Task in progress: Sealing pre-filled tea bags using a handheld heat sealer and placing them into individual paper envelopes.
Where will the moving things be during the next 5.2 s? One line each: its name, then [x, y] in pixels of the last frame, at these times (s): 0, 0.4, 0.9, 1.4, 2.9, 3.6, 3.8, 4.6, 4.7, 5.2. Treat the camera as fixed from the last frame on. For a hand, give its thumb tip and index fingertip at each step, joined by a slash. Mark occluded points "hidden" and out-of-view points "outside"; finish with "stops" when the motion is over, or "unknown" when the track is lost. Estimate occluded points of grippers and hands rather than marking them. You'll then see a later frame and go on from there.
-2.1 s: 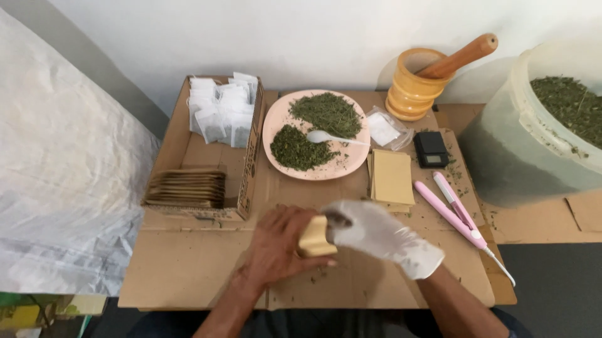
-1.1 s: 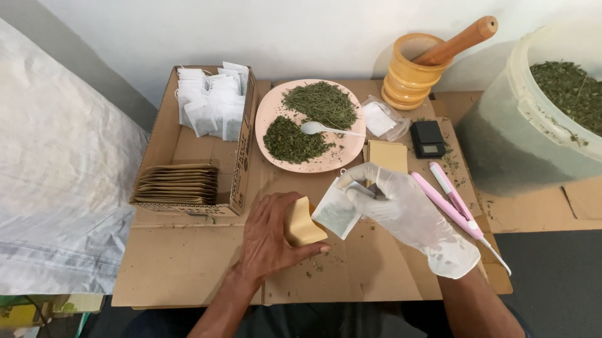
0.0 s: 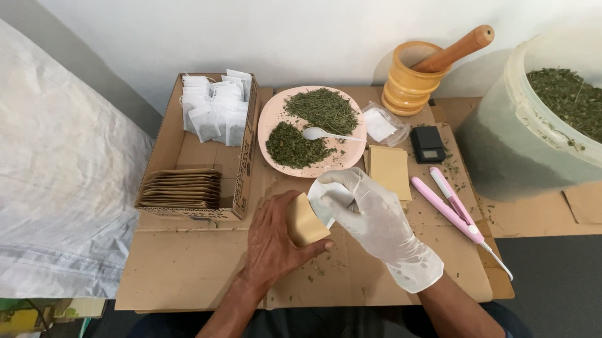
white filled tea bag: [325, 203] [322, 199] [315, 201] [309, 198] hidden hidden hidden hidden hidden hidden
brown paper envelope: [306, 222] [305, 220] [302, 217] [295, 215] [295, 216] [308, 200] [310, 200] [315, 214] stops
left hand: [332, 245]/[295, 193] [330, 244]/[292, 194] [329, 240]/[291, 191] [322, 231]/[282, 184] [316, 225]/[295, 198] [268, 208]/[271, 240] [275, 213]/[283, 213] [298, 236]/[287, 204] [300, 237]/[293, 207] [300, 240]/[287, 205]
right hand: [325, 200]/[324, 179] [328, 200]/[325, 176] [315, 201]/[316, 183] [322, 198]/[324, 157] [284, 231]/[287, 218] [341, 199]/[332, 217] [342, 209]/[319, 195] [345, 228]/[325, 209] [344, 229]/[324, 208] [337, 231]/[316, 216]

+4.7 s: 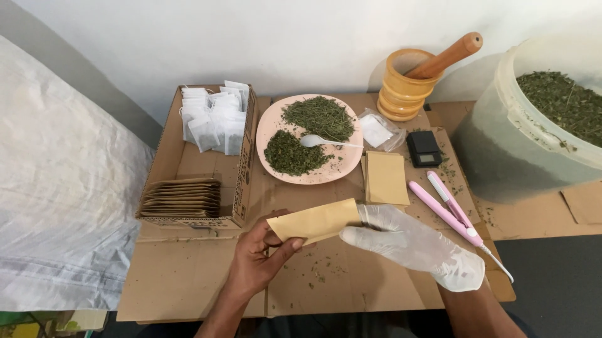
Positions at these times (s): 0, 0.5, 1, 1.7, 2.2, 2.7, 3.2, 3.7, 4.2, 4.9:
brown paper envelope: [314, 221] [312, 223] [309, 227] [307, 223] [302, 221] [312, 217] [303, 208] [319, 226] [313, 236] [312, 246]
left hand: [299, 243]/[292, 213] [299, 246]/[286, 212] [292, 234]/[298, 219] [289, 234]/[307, 219] [294, 231]/[308, 219] [296, 231]/[303, 220] [298, 229]/[295, 207] [287, 232]/[287, 198] [297, 215]/[298, 206] [305, 220]/[308, 214]
right hand: [341, 234]/[321, 214] [334, 236]/[314, 222] [326, 237]/[303, 224] [325, 230]/[304, 218] [324, 226]/[303, 223] [328, 226]/[322, 211] [340, 205]/[356, 167] [329, 209]/[338, 223] [322, 214]/[323, 214] [322, 216]/[317, 212]

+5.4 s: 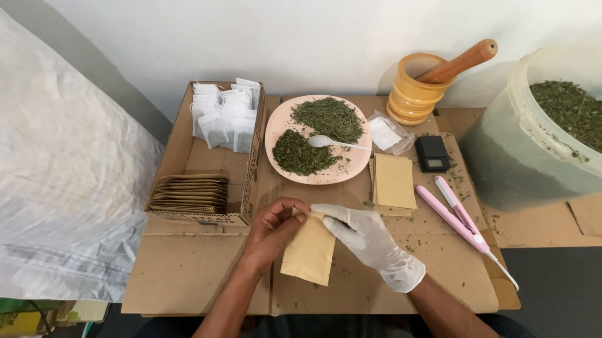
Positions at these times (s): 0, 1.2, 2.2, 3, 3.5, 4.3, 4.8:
left hand: [302, 215]/[307, 208] [296, 215]/[302, 210] [305, 225]/[316, 224] [302, 213]/[306, 216] [295, 211]/[301, 216] [297, 215]/[301, 205] [296, 213]/[302, 211]
right hand: [325, 217]/[314, 205] [333, 217]/[316, 213] [322, 222]/[326, 224] [324, 216]/[327, 225] [319, 229]/[313, 206] [326, 213]/[325, 220] [322, 220]/[323, 226]

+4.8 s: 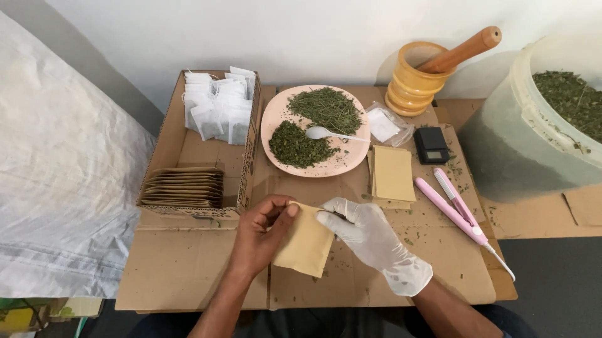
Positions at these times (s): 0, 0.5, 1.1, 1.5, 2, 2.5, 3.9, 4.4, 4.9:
brown paper envelope: [306, 239] [312, 212] [312, 210] [307, 205] [319, 212] [317, 218] [311, 231] hidden hidden
pink handheld heat sealer: [453, 208] [453, 208] [451, 203] [487, 197] [379, 208] [350, 200] [322, 217] stops
left hand: [293, 208]/[299, 206] [306, 218]/[305, 222] [307, 222]/[304, 204] [303, 218]/[305, 207] [312, 225]/[316, 220] [312, 228]/[318, 219] [299, 229]/[299, 205] [302, 227]/[301, 202] [304, 234]/[300, 205]
right hand: [320, 215]/[321, 221] [373, 190]/[365, 171] [435, 218]/[463, 205] [479, 209]/[489, 197] [373, 225]/[370, 187] [348, 216]/[352, 190] [325, 228]/[326, 203] [328, 223]/[324, 199] [323, 226]/[321, 202]

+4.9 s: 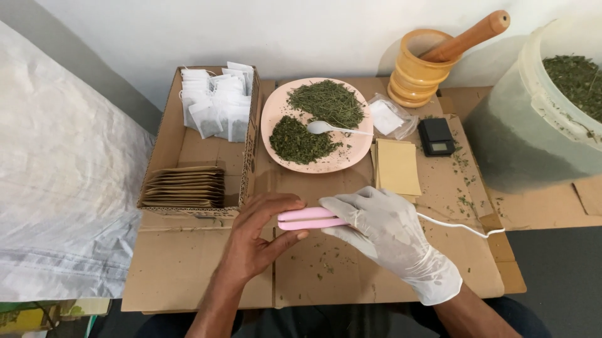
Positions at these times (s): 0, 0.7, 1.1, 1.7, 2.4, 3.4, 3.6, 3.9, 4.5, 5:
brown paper envelope: hidden hidden hidden hidden [311, 218] [322, 203] [324, 196] stops
pink handheld heat sealer: [323, 218] [323, 220] [320, 219] [325, 205] [327, 195] [345, 176] [351, 172] [355, 172] [357, 172] [358, 177]
left hand: [307, 234]/[301, 204] [305, 232]/[306, 208] [303, 232]/[302, 207] [306, 217]/[307, 191] [307, 208]/[302, 174] [289, 198]/[312, 190] [293, 198]/[311, 181] [298, 202]/[308, 184] [311, 215]/[310, 191] [315, 214]/[313, 191]
right hand: [326, 225]/[323, 200] [326, 224]/[319, 205] [323, 223]/[318, 205] [328, 213]/[324, 192] [333, 203]/[327, 183] [346, 185]/[348, 163] [350, 184]/[353, 163] [353, 182]/[357, 161] [358, 182]/[361, 165] [361, 183]/[354, 173]

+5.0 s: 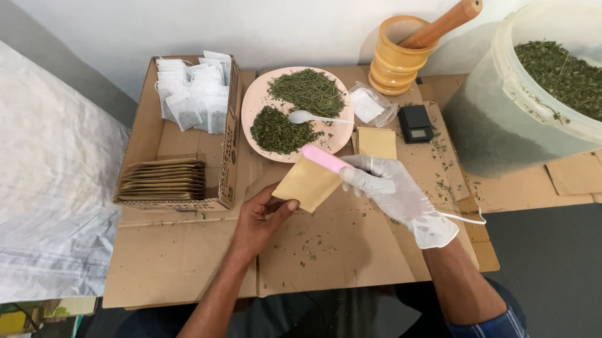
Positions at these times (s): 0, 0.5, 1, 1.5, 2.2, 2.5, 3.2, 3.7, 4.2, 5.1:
brown paper envelope: [308, 183] [306, 190] [307, 191] [306, 189] [307, 191] [306, 191] [305, 188] [305, 189] [305, 189] [313, 169]
pink handheld heat sealer: [337, 165] [335, 180] [334, 183] [335, 166] [331, 167] [330, 166] [330, 167] [330, 167] [329, 168] [337, 152]
left hand: [297, 204]/[295, 181] [295, 205]/[295, 193] [299, 204]/[298, 196] [300, 209]/[305, 199] [283, 194]/[297, 178] [281, 194]/[297, 177] [294, 202]/[297, 181] [294, 203]/[297, 184] [296, 204]/[298, 186] [305, 159]/[309, 152]
right hand: [340, 171]/[334, 162] [339, 181]/[328, 183] [339, 184]/[329, 189] [332, 174]/[336, 156] [333, 176]/[334, 156] [333, 176]/[335, 156] [332, 177]/[333, 158] [332, 177]/[332, 157] [331, 177]/[333, 159] [336, 162]/[342, 146]

